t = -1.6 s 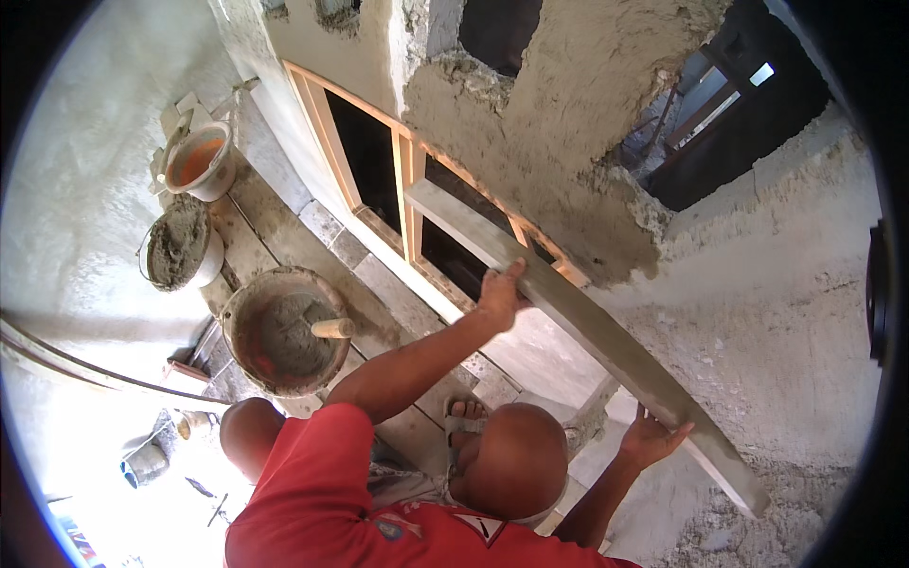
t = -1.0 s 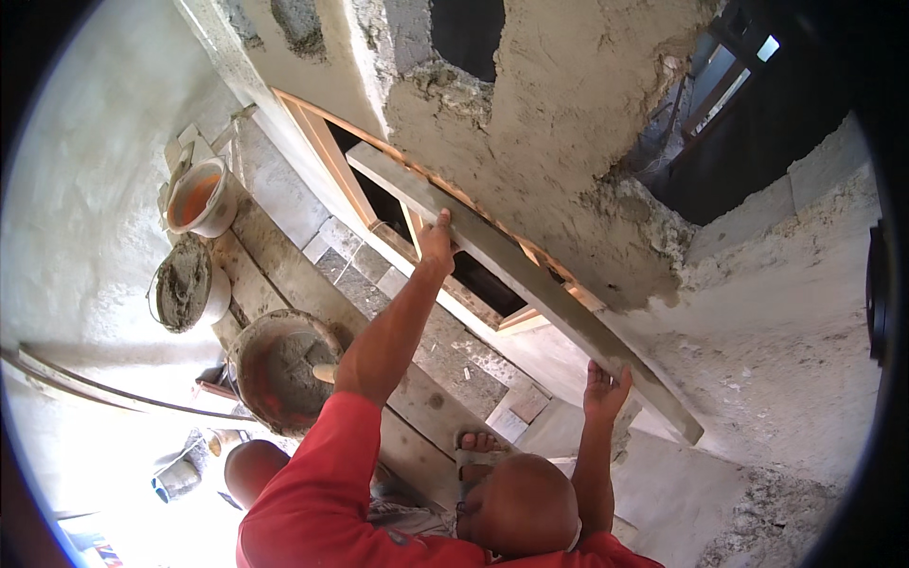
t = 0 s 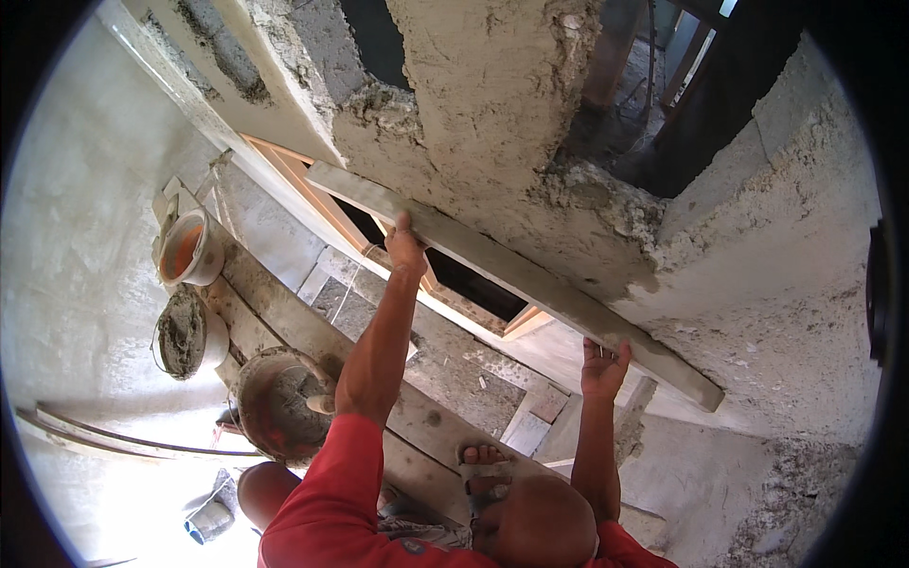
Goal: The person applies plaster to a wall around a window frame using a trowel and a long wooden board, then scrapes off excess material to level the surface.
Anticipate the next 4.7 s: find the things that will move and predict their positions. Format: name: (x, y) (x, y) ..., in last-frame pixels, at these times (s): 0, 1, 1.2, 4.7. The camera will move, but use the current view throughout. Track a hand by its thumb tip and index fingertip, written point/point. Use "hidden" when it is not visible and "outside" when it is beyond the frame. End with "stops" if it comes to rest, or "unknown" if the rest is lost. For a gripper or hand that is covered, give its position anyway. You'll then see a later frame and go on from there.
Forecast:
long wooden screed board: (511, 271) (518, 262) (529, 252) hidden
left hand: (400, 213)/(411, 211) (387, 187)/(400, 190) (386, 176)/(402, 178) unknown
right hand: (628, 341)/(621, 330) (654, 334)/(646, 323) (671, 336)/(664, 324) unknown

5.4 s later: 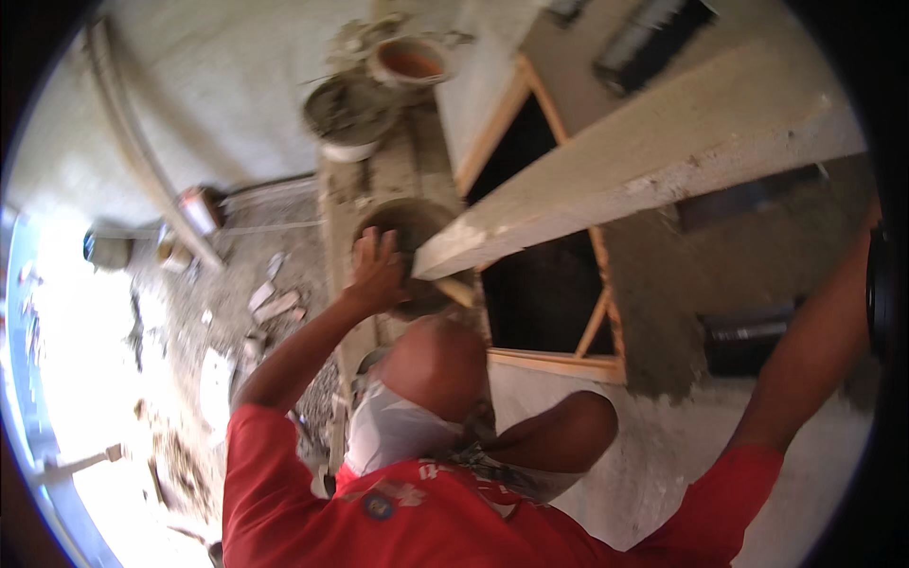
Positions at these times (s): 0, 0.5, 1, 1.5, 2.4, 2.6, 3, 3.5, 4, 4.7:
long wooden screed board: hidden (765, 293) (659, 320) (656, 325) (726, 301) (735, 298) (787, 304) (837, 300) (860, 294) (862, 298)
left hand: (412, 288)/(399, 255) (623, 203)/(640, 239) (642, 224)/(633, 226) (644, 237)/(630, 235) (731, 171)/(701, 160) (726, 169)/(698, 156) (792, 158)/(760, 137) (813, 118)/(791, 106) (820, 102)/(809, 100) unknown

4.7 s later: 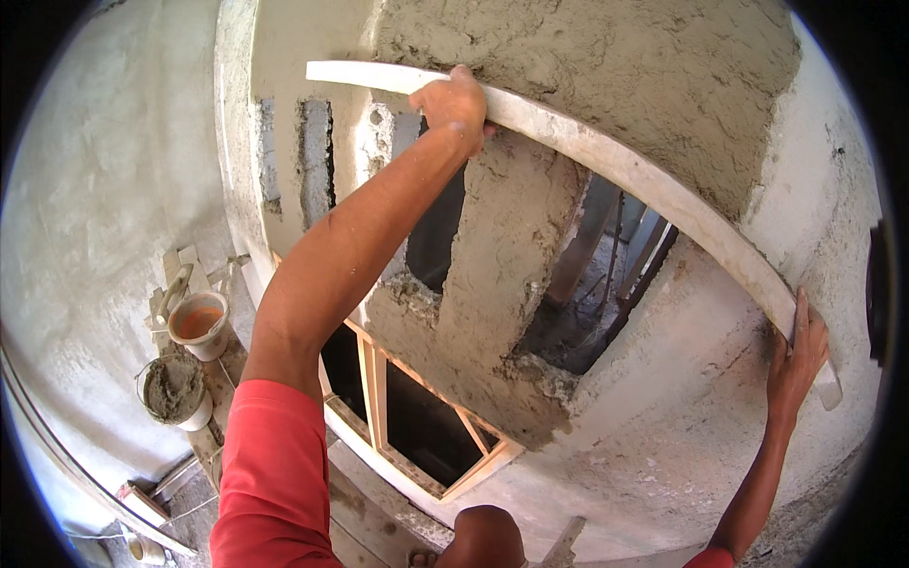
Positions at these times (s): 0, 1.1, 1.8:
long wooden screed board: (611, 159) (609, 212) (542, 306)
left hand: (463, 68)/(436, 90) (441, 112)/(431, 138) (415, 236)/(425, 244)
right hand: (788, 332)/(803, 288) (764, 356)/(772, 310) (733, 417)/(747, 384)

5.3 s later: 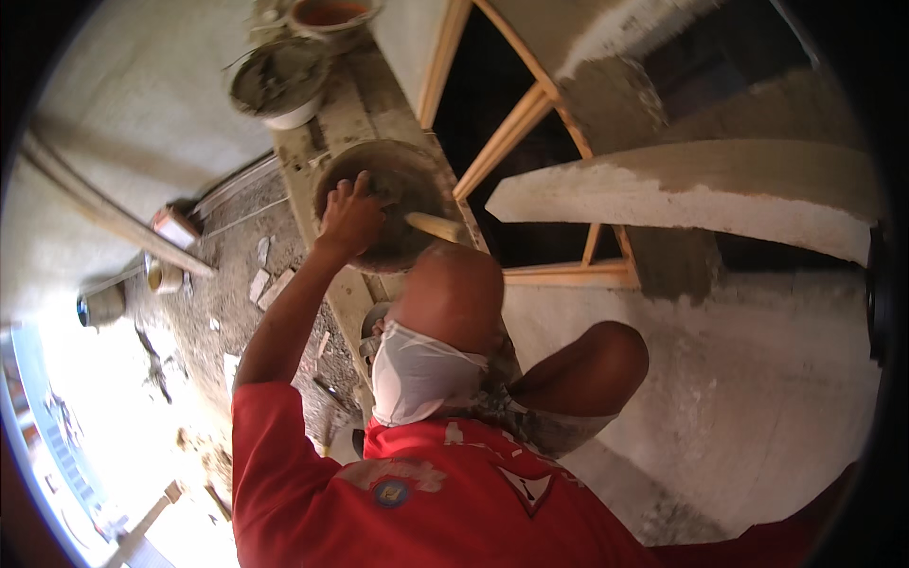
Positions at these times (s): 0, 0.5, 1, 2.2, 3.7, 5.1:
long wooden screed board: hidden hidden outside (727, 552) hidden hidden
wooden-handled trowel: (415, 222) (415, 222) (415, 222) (415, 222) (423, 182) (420, 172)
dark mortar mixing bucket: (384, 206) (384, 206) (384, 206) (384, 206) (359, 203) (352, 209)
left hand: (371, 203)/(389, 175) (424, 134)/(435, 122) (585, 169)/(597, 154) (487, 142)/(490, 126) (354, 257)/(347, 251) (355, 254)/(348, 248)

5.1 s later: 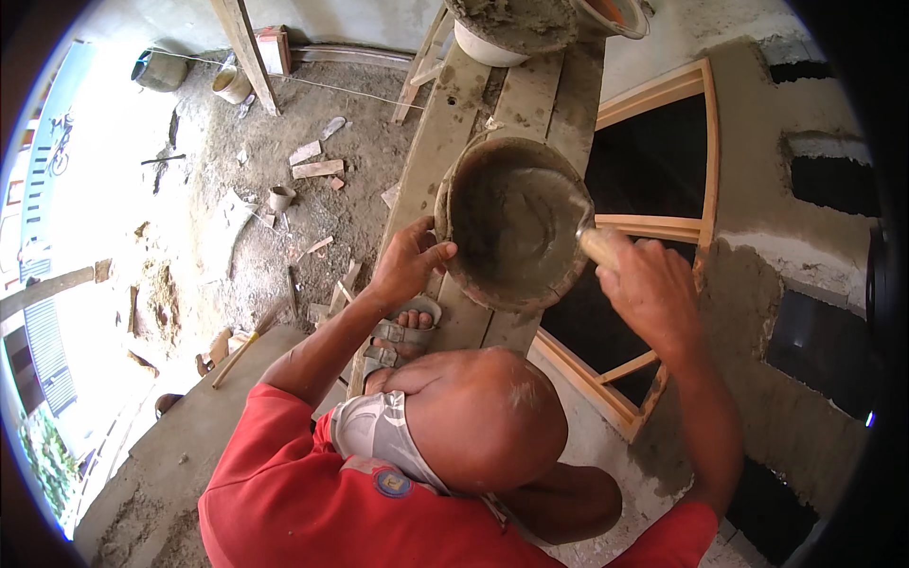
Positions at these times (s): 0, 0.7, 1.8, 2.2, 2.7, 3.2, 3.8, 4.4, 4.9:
wooden-handled trowel: (587, 231) (551, 249) (599, 217) (523, 229) (571, 191) (553, 256) (563, 252) (549, 269) (543, 261)
dark mortar mixing bucket: (514, 223) (524, 222) (520, 221) (530, 218) (530, 220) (533, 215) (526, 215) stops
left hand: (456, 246)/(449, 229) (460, 245)/(450, 227) (461, 245)/(454, 226) (476, 234)/(465, 211) (483, 236)/(469, 214) (485, 239)/(466, 221) (473, 236)/(457, 221) (463, 240)/(458, 226) (464, 238)/(455, 226)
right hand: (604, 267)/(611, 250) (569, 273)/(569, 253) (623, 248)/(623, 236) (553, 251)/(553, 249) (596, 214)/(595, 211) (577, 276)/(588, 276) (579, 289)/(582, 263) (571, 290)/(566, 274) (572, 292)/(566, 274)

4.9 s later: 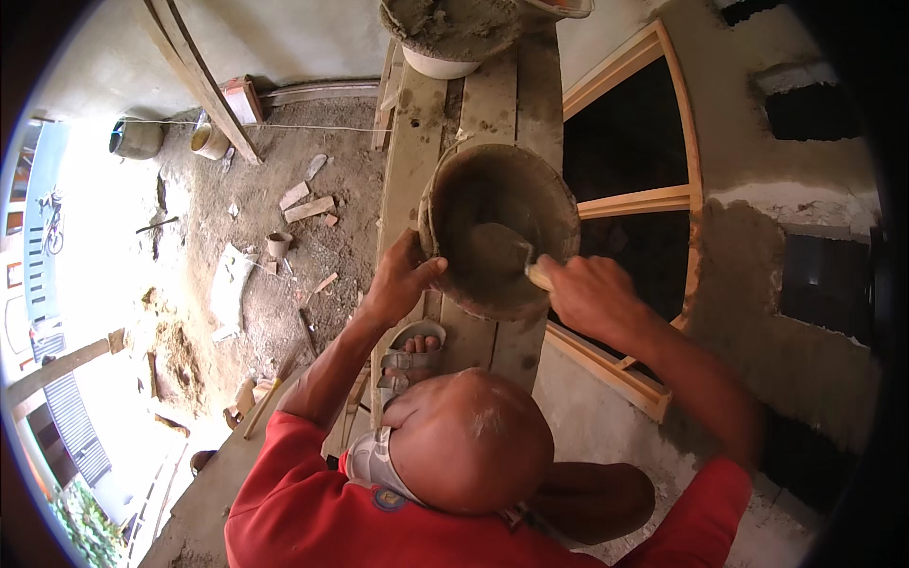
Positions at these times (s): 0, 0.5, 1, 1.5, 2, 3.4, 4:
wooden-handled trowel: (528, 266) (539, 240) (557, 242) (542, 288) (553, 228) (516, 253) (527, 285)
left hand: (446, 260)/(436, 249) (460, 262)/(446, 247) (468, 262)/(451, 240) (472, 263)/(454, 245) (470, 263)/(455, 238) (459, 262)/(442, 243) (446, 261)/(433, 246)
right hand: (564, 290)/(554, 273) (562, 263)/(556, 246) (593, 262)/(584, 248) (585, 308)/(574, 288) (575, 244)/(566, 223) (532, 269)/(527, 276) (560, 316)/(549, 289)

